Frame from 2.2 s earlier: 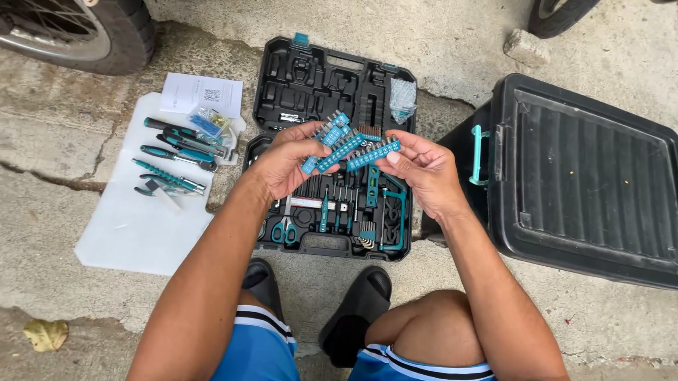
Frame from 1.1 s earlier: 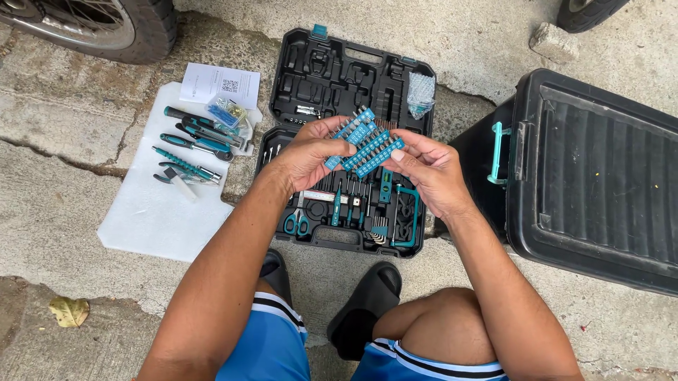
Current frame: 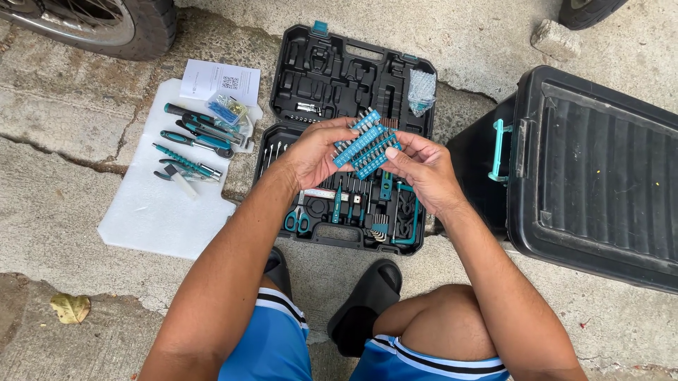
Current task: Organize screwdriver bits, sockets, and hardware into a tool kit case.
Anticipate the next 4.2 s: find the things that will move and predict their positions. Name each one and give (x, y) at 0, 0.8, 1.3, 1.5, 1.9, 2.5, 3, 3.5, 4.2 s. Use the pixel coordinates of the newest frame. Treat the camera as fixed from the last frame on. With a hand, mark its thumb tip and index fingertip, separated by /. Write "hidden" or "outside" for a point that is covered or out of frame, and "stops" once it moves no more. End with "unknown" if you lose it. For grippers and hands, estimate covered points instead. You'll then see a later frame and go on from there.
teal screwdriver bit strip: (376, 162) (372, 147) (365, 163) (372, 160) (420, 114) (397, 122) (381, 138) (373, 145) (375, 137)
teal screwdriver bit strip: (371, 152) (370, 143) (369, 137) (373, 133) (361, 111) (313, 102) (340, 133) (345, 134) (347, 135)
teal screwdriver bit strip: (358, 145) (360, 132) (361, 124) (366, 118) (345, 94) (300, 95) (329, 131) stops
left hand: (354, 131)/(368, 125) (363, 117)/(381, 139) (370, 126)/(378, 128) (375, 122)/(383, 125) (361, 105)/(363, 96) (309, 101)/(310, 100) (336, 137)/(337, 133) (342, 137)/(341, 136) (343, 138)/(342, 136)
right hand: (392, 150)/(385, 135) (388, 138)/(385, 125) (375, 156)/(379, 136) (381, 153)/(385, 135) (431, 112)/(433, 100) (407, 124)/(410, 121) (391, 144)/(397, 143) (383, 150)/(387, 149) (375, 149)/(386, 144)

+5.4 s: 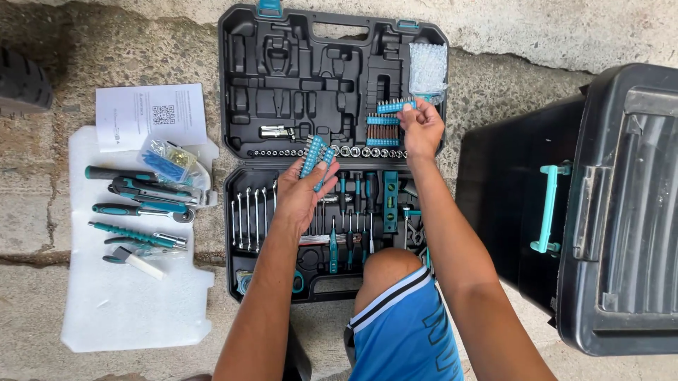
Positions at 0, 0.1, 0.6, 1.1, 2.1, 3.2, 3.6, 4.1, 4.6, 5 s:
teal screwdriver bit strip: (325, 169) (324, 169) (328, 171) (327, 171) (342, 173) (393, 98) (394, 98) (400, 94) (390, 101) (395, 94)
teal screwdriver bit strip: (311, 157) (312, 156) (319, 157) (318, 162) (335, 161) (325, 151) (328, 152) (329, 151) (336, 157) (342, 152)
left hand: (325, 164)/(327, 155) (324, 164)/(326, 155) (324, 162)/(333, 156) (314, 158)/(331, 155) (331, 157)/(345, 156) (327, 157)/(340, 156) (330, 159)/(342, 158) (332, 158)/(344, 157) (337, 162)/(350, 160) (342, 163)/(353, 158)
right hand: (407, 106)/(411, 101) (406, 106)/(411, 102) (397, 106)/(407, 104) (395, 113)/(401, 115) (352, 163)/(353, 148) (411, 90)/(413, 90) (412, 92)/(412, 92) (418, 90)/(420, 90) (407, 100)/(413, 104) (378, 125)/(403, 92)

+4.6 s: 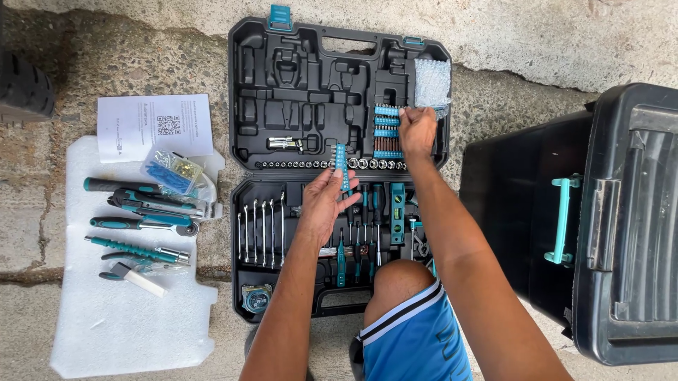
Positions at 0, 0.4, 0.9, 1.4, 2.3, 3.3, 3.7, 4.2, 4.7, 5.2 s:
teal screwdriver bit strip: (341, 165) (348, 160) (353, 169) (368, 158) (391, 90) (381, 93) stops
teal screwdriver bit strip: hidden hidden hidden (354, 183) (347, 167) (354, 172) (357, 184) (358, 186) (352, 186) (375, 127)
left hand: (338, 170)/(350, 168) (343, 170)/(353, 166) (346, 171)/(357, 166) (359, 178)/(362, 174) (343, 175)/(348, 170) (351, 180)/(346, 165) (351, 188)/(353, 179) (363, 196)/(349, 168) (361, 193)/(348, 168) (349, 190)/(313, 157)
right hand: (402, 109)/(407, 113) (375, 133)/(400, 102) (375, 145)/(390, 117) (373, 153)/(370, 141) (400, 93)/(404, 95) (368, 175)/(362, 151) (369, 189)/(370, 164) (375, 194)/(373, 175) (374, 194)/(371, 179) (391, 131)/(392, 122)

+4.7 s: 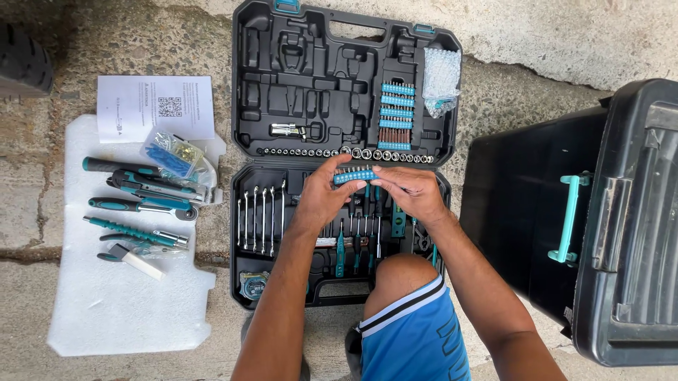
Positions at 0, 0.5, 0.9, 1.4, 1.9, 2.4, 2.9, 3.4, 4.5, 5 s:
teal screwdriver bit strip: (355, 176) (380, 116) (393, 60) (391, 65) (385, 70) (382, 71) (381, 72) (381, 74) (372, 76) (371, 75)
left hand: (364, 184)/(351, 158) (352, 180)/(316, 145) (326, 219)/(310, 172) (324, 221)/(308, 175) (322, 222)/(309, 176) (321, 223)/(306, 177) (319, 225)/(303, 179) (315, 225)/(300, 180) stops
right hand: (377, 184)/(375, 170) (396, 120)/(398, 111) (401, 62)/(404, 52) (402, 71)/(403, 60) (367, 88)/(393, 69) (363, 97)/(396, 74) (355, 105)/(393, 74) (397, 80)/(402, 68) (386, 85)/(375, 69) (378, 75)/(370, 68)

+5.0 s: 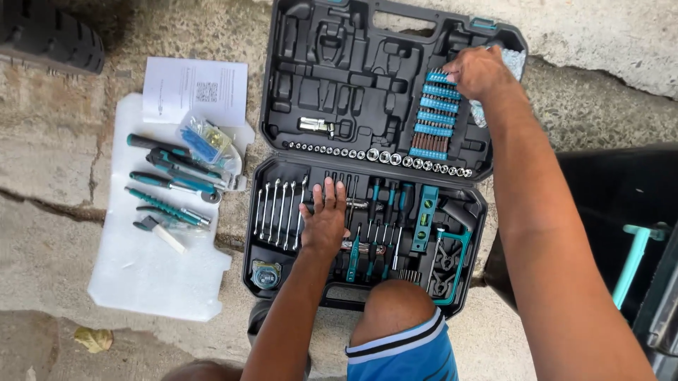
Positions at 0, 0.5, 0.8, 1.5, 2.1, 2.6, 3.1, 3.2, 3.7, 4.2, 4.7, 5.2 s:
teal screwdriver bit strip: (442, 77) (438, 80) (435, 81) (441, 87) hidden hidden hidden hidden (462, 82) stops
clear plastic box of screws and wall plugs: (203, 138) (203, 138) (203, 138) (203, 138) (203, 138) (203, 138) (207, 121) (207, 117) (213, 129) (361, 155) (388, 173) (362, 220)
left hand: (348, 234)/(338, 185) (345, 233)/(339, 184) (344, 233)/(337, 185) (349, 210)/(347, 182) (357, 220)/(344, 176) (234, 160)/(219, 160) (245, 118)/(176, 126) (239, 120)/(174, 125) (236, 140)/(187, 131) (353, 171)/(345, 123) (367, 197)/(374, 138) (333, 220)/(341, 171)
right hand: (451, 78)/(443, 69) (440, 85)/(436, 71) (434, 82)/(438, 77) (453, 86)/(459, 73) (399, 152)/(430, 118) (396, 159)/(428, 119) (396, 156)/(429, 117) (397, 155)/(432, 115) (396, 151)/(434, 113) (405, 139)/(428, 112) (440, 139)/(394, 129) (392, 198)/(401, 146)

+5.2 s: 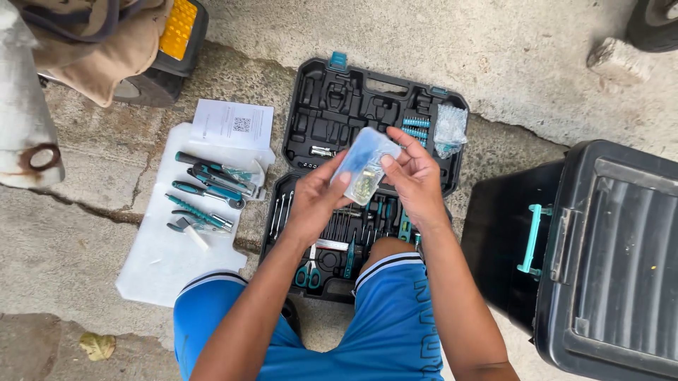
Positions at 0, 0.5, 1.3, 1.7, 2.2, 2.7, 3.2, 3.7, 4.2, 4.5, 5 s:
clear plastic box of screws and wall plugs: (366, 165) (353, 167) (362, 173) (347, 176) (362, 167) (359, 167) (356, 167) (355, 174) (357, 170) (360, 169) (372, 180)
left hand: (346, 173)/(348, 152) (338, 172)/(341, 151) (347, 175)/(355, 155) (308, 151)/(363, 158) (334, 160)/(360, 140) (346, 175)/(363, 147) (327, 143)/(371, 139) (326, 142)/(373, 149) (376, 196)/(357, 139) (377, 202)/(352, 138) (346, 156)/(380, 170)
right hand: (383, 158)/(386, 131) (367, 184)/(364, 179) (378, 187)/(372, 192) (367, 190)/(359, 192) (370, 184)/(392, 156) (349, 201)/(383, 163) (378, 176)/(384, 156) (372, 181)/(374, 174) (384, 180)/(377, 177) (379, 181)/(378, 167) (393, 165)/(392, 149)

